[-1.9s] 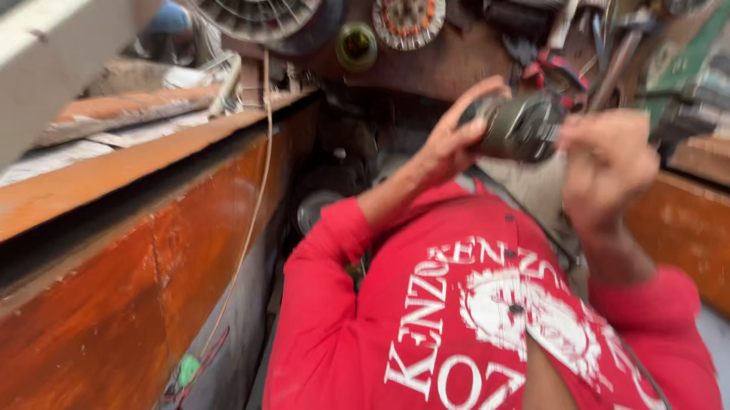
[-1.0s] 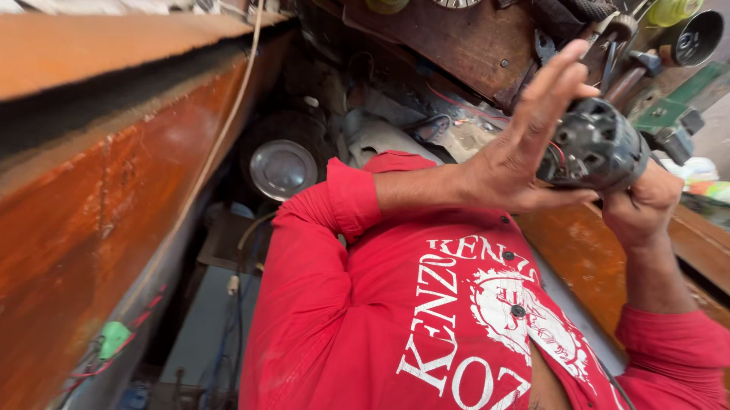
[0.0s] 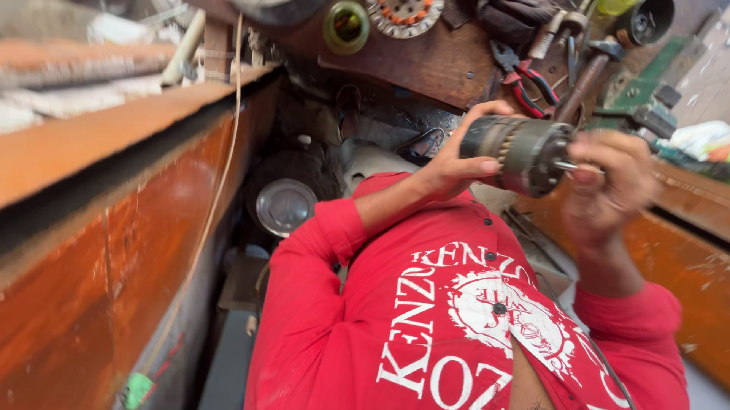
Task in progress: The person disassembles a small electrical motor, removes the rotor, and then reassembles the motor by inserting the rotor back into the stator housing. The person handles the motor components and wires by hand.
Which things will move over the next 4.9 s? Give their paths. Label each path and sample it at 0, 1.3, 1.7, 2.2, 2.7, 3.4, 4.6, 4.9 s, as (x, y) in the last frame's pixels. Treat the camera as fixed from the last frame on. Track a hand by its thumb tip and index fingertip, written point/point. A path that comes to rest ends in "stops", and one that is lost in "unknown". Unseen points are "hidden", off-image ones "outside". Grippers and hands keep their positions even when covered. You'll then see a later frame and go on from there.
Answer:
electric motor body with copper windings and wires: (490, 146) (499, 169) (503, 172) (498, 162) (499, 157) (570, 140) (558, 141) (566, 144)
dark metal motor end cover: (540, 157) (551, 190) (559, 190) (551, 179) (542, 166) (622, 139) (605, 140) (618, 144)
left hand: (495, 167)/(509, 107) (501, 210)/(513, 143) (507, 208)/(522, 135) (503, 212)/(513, 139) (504, 187)/(507, 124) (521, 183)/(518, 162) (499, 187)/(503, 188) (526, 185)/(545, 115)
right hand: (583, 173)/(577, 147) (605, 182)/(559, 153) (604, 173)/(564, 148) (596, 173)/(558, 144) (543, 216)/(575, 124) (630, 167)/(585, 113) (618, 160)/(581, 128) (629, 159)/(586, 127)

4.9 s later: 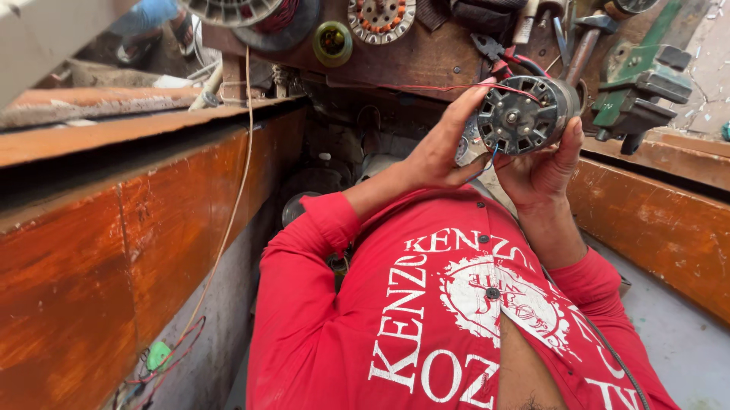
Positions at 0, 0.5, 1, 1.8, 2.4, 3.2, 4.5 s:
electric motor body with copper windings and wires: (519, 115) (546, 87) (559, 109) (592, 74) (617, 102) (595, 95) outside
dark metal motor end cover: (566, 106) (588, 119) (582, 156) (586, 132) (632, 170) (611, 149) outside
left hand: (492, 161)/(482, 90) (536, 145)/(538, 32) (514, 122)/(557, 105) (508, 60)/(562, 86) (567, 110)/(608, 105) (540, 106)/(585, 100) (718, 247)/(702, 101)
right hand: (584, 119)/(541, 99) (529, 171)/(595, 108) (501, 163)/(679, 141) (535, 150)/outside (546, 185)/outside (523, 158)/(710, 135) (689, 186)/(709, 120)

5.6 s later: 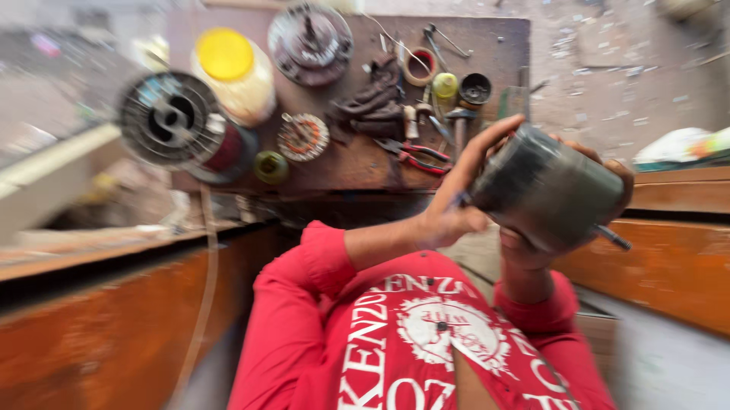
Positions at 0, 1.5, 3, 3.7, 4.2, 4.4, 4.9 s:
electric motor body with copper windings and wires: (522, 177) (467, 97) (471, 105) (434, 132) (432, 134) (436, 138) (438, 137)
dark metal motor end cover: (576, 205) (473, 163) (476, 166) (444, 177) stops
left hand: (497, 218)/(506, 123) (366, 120)/(444, 108) (370, 117)/(444, 111) (384, 129)/(448, 125) (384, 137)/(446, 134) (387, 138)/(446, 141) (383, 138)/(441, 140)
right hand: (499, 229)/(604, 172) (415, 161)/(592, 142) (424, 169)/(576, 144) (397, 200)/(496, 158) (394, 203)/(492, 164) (397, 199)/(498, 161) (400, 193)/(501, 161)

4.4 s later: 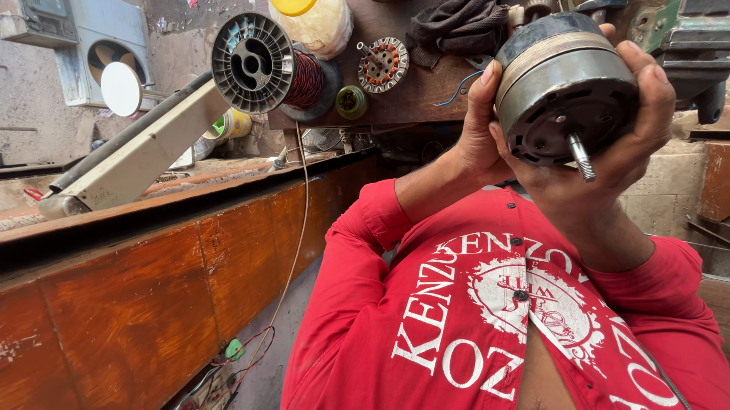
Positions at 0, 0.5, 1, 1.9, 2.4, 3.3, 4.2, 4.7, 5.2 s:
electric motor body with copper windings and wires: (555, 48) (560, 46) (557, 43) (555, 65) (485, 121) (462, 134) (452, 145) (451, 137) (447, 100)
dark metal motor end cover: (568, 107) (571, 106) (570, 104) (568, 120) (499, 158) (473, 161) (465, 165) (468, 152) (452, 86)
left hand: (488, 57)/(577, 49) (483, 58)/(571, 49) (484, 55)/(569, 36) (496, 110)/(517, 86) (479, 199)/(463, 110) (448, 202)/(352, 131) (466, 193)/(441, 133) (457, 171)/(445, 134) (442, 95)/(445, 99)
right hand: (494, 136)/(649, 74) (499, 128)/(657, 74) (497, 132)/(653, 66) (504, 138)/(655, 92) (541, 196)/(535, 65) (491, 129)/(475, 98) (478, 117)/(458, 124) (486, 94)/(458, 108) (441, 122)/(452, 65)

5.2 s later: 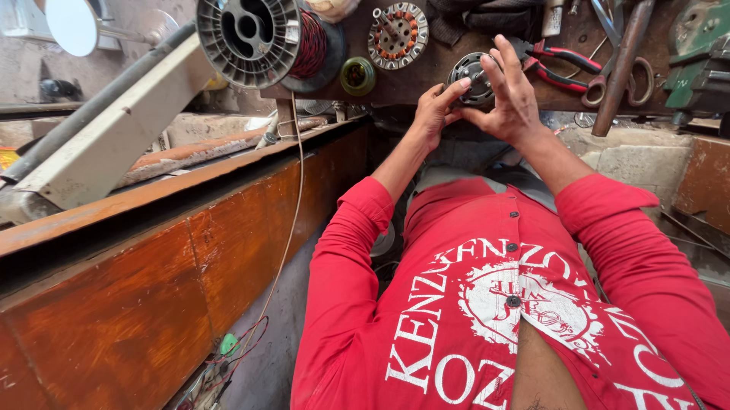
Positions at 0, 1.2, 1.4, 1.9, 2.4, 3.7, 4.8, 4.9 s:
electric motor body with copper windings and wires: (468, 91) (468, 78) (471, 73) (474, 73) (478, 74) (468, 81) stops
dark metal motor end cover: (477, 77) (475, 55) (516, 9) (532, 27) (532, 27) (532, 27) (578, 25) (611, 22)
left hand: (462, 84)/(463, 87) (445, 65)/(465, 71) (447, 63)/(462, 69) (445, 65)/(462, 69) (449, 67)/(466, 75) (442, 73)/(457, 81) stops
right hand: (458, 115)/(484, 57) (453, 79)/(481, 48) (531, 22)/outside (598, 2)/(569, 12) (491, 79)/(496, 52) (596, 19)/(605, 12) (611, 27)/(610, 6) (680, 27)/(625, 10)

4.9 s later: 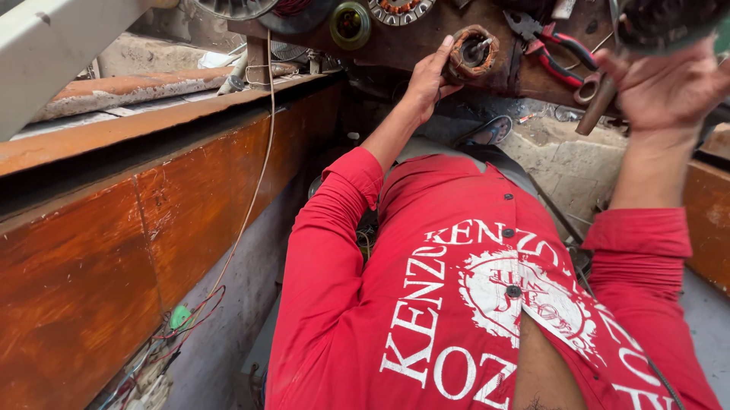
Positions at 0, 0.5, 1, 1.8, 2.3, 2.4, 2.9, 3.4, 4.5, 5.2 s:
electric motor body with copper windings and wires: (471, 56) (465, 61) (463, 61) (462, 61) (461, 59) (466, 54) (540, 72) (590, 99) (517, 48) (590, 32)
dark metal motor end cover: (667, 20) (497, 48) (491, 43) (482, 45) (478, 48) (482, 47) (584, 88) (616, 126) (524, 138) (590, 137)
left hand: (446, 40)/(460, 53) (446, 40)/(462, 55) (445, 42)/(460, 53) (441, 40)/(459, 53) (432, 32)/(463, 48) (434, 31)/(463, 45) (506, 139)/(505, 65) (564, 214)/(543, 108) (460, 72)/(493, 30) (498, 53)/(544, 16)
right hand: (719, 43)/(665, 12) (468, 84)/(526, 10) (459, 78)/(517, 7) (465, 78)/(497, 10) (465, 76)/(493, 14) (465, 80)/(494, 14) (543, 127)/(609, 28) (602, 155)/(641, 39) (481, 150)/(607, 97) (518, 148)/(702, 101)

